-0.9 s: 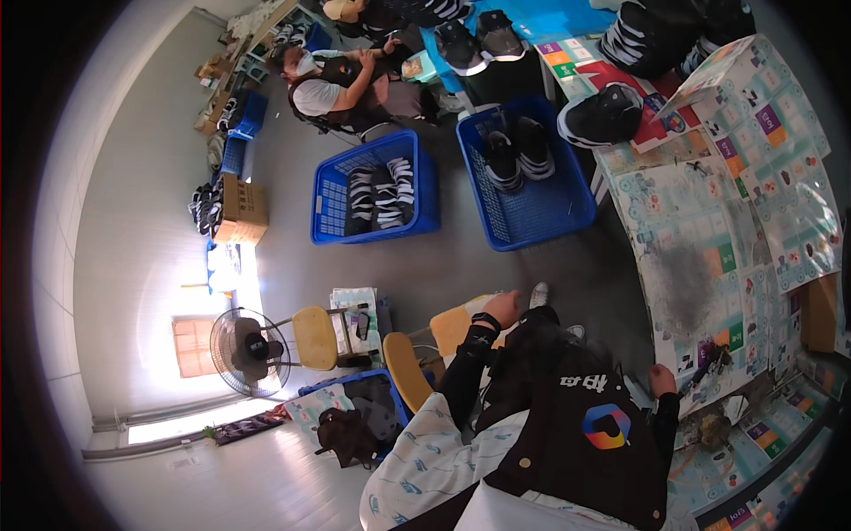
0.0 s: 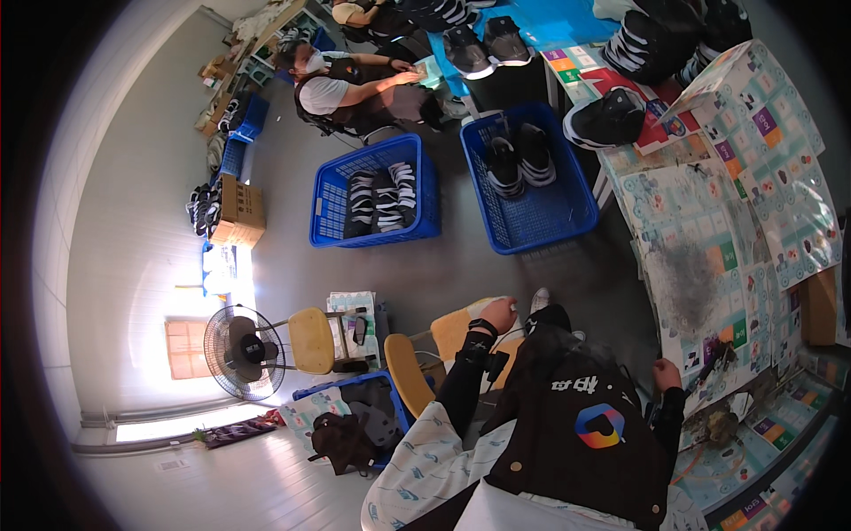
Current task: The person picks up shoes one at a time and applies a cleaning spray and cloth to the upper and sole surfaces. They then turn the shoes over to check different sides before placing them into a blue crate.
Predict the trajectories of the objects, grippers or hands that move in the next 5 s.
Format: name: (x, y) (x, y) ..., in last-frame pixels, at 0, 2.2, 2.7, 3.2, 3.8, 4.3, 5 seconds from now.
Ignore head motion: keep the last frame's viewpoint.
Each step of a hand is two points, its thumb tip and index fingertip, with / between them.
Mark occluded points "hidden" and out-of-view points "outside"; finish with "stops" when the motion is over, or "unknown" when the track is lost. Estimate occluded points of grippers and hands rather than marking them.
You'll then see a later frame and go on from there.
left hand: (515, 308)/(515, 298) (397, 349)/(397, 351) (406, 344)/(406, 351) (410, 320)/(394, 303) (419, 233)/(407, 192) (424, 238)/(413, 237) (487, 264)/(482, 268)
right hand: (655, 364)/(657, 359) (657, 323)/(649, 321) (639, 323)/(651, 324) (543, 268)/(558, 234) (475, 219)/(455, 194) (569, 276)/(572, 274) (595, 314)/(600, 315)

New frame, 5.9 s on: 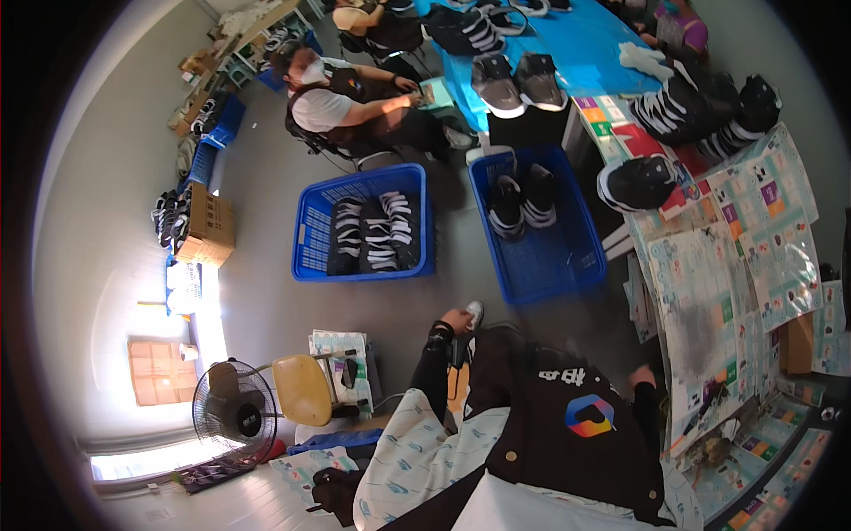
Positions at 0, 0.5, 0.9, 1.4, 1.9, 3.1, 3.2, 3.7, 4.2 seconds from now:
left hand: (471, 313)/(469, 318) (466, 303)/(465, 299) (483, 327)/(481, 327) (417, 278)/(413, 277) (467, 286)/(461, 283) (441, 293)/(436, 292) (440, 297)/(436, 297) (439, 295)/(434, 294) (451, 283)/(445, 282)
right hand: (632, 370)/(641, 362) (705, 327)/(727, 315) (655, 356)/(657, 353) (598, 342)/(598, 347) (620, 361)/(618, 365) (604, 327)/(604, 332) (601, 322)/(601, 328) (599, 325)/(598, 330) (596, 324)/(594, 328)

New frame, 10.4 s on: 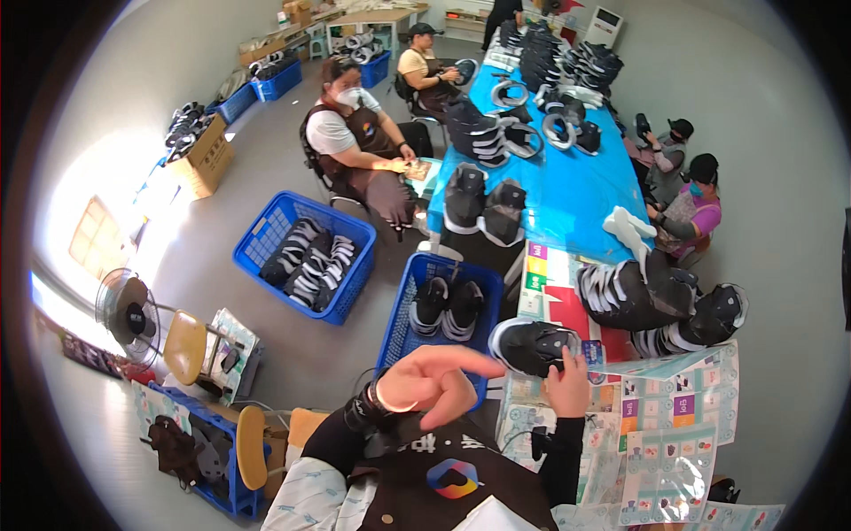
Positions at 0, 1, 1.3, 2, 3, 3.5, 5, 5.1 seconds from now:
black shoe upper with white lining: (535, 346) (534, 345) (536, 349) (552, 338) (531, 423) (474, 442) (572, 510) (573, 506)
left hand: (452, 394)/(504, 366) (436, 358)/(442, 357) (474, 358)/(470, 360) (491, 325)/(495, 323) (518, 359)/(525, 353) (477, 387)/(486, 380) (585, 505)/(588, 501) (574, 503)/(578, 504)
right hand: (554, 366)/(567, 343) (547, 347)/(567, 348) (552, 346)/(568, 345) (585, 351)/(591, 356) (565, 428)/(552, 406) (524, 451)/(536, 437) outside (572, 528)/(572, 523)

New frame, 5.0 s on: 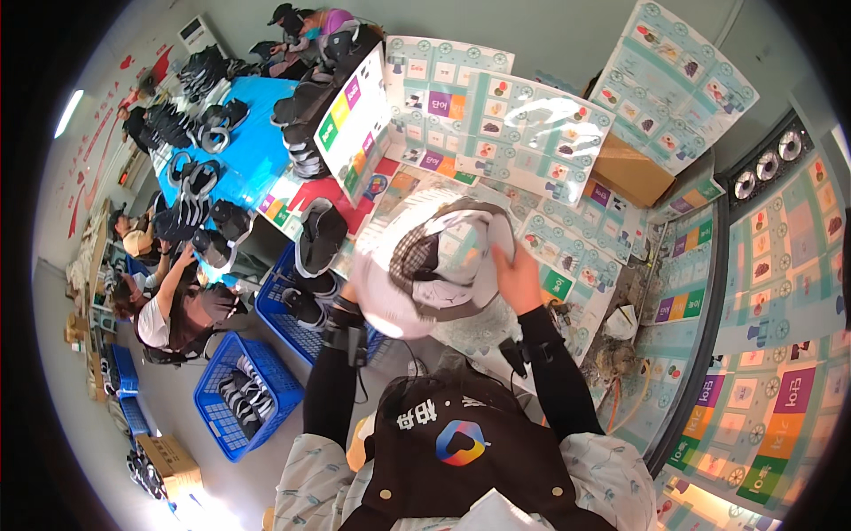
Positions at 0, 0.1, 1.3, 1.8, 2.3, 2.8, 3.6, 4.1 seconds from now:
black shoe upper with white lining: (432, 263) (457, 257) (463, 282) (465, 282) (466, 282) (467, 283) (473, 278) (467, 276)
spray gun with red handle and hose: (558, 315) (558, 315) (560, 317) (510, 306) (504, 311) (523, 305) (531, 307) (511, 315)
left hand: (394, 251)/(415, 244) (412, 260)/(434, 253) (446, 258)/(435, 255) (448, 260)/(438, 253) (449, 260)/(439, 252) (449, 261)/(439, 255) (450, 246)/(444, 252) (452, 250)/(443, 252)
right hand: (497, 247)/(501, 233) (489, 267)/(494, 263) (550, 327)/(566, 316) (509, 315)/(512, 307) (507, 318)/(509, 311) (524, 312)/(525, 308) (529, 319)/(531, 314) (516, 320)/(516, 313)

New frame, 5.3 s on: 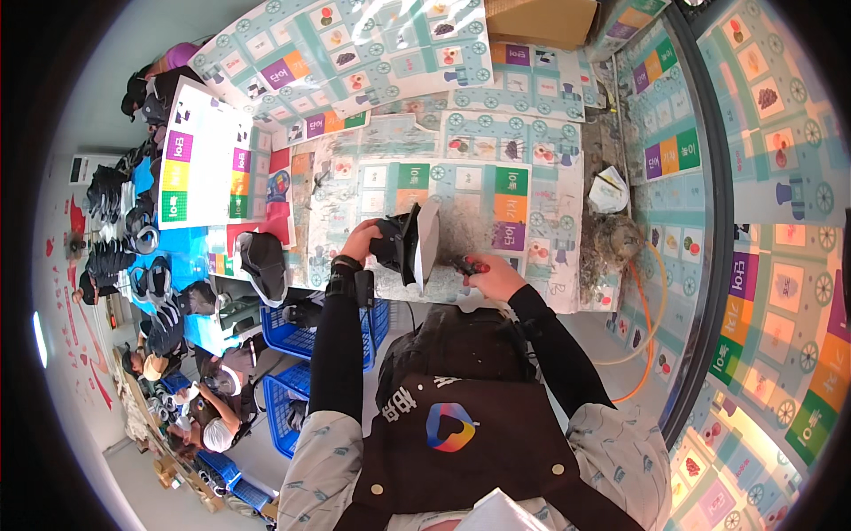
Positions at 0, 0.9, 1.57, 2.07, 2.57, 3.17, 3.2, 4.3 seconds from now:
black shoe upper with white lining: (407, 244) (401, 253) (403, 264) (404, 264) (402, 264) (392, 257) (395, 256) (421, 241)
spray gun with red handle and hose: (464, 267) (459, 257) (452, 267) (452, 277) (451, 281) (506, 242) (508, 243) (498, 257)
left hand: (376, 224)/(379, 215) (377, 212)/(378, 215) (377, 225)/(376, 229) (377, 227)/(376, 231) (375, 227)/(373, 230) (381, 239)/(361, 232) (368, 233)/(342, 225) (433, 210)/(431, 207)
right hand: (471, 280)/(465, 265) (467, 265)/(461, 251) (459, 274)/(454, 261) (457, 285)/(451, 274) (461, 283)/(459, 272) (513, 260)/(508, 246) (514, 262)/(508, 248) (509, 273)/(501, 253)

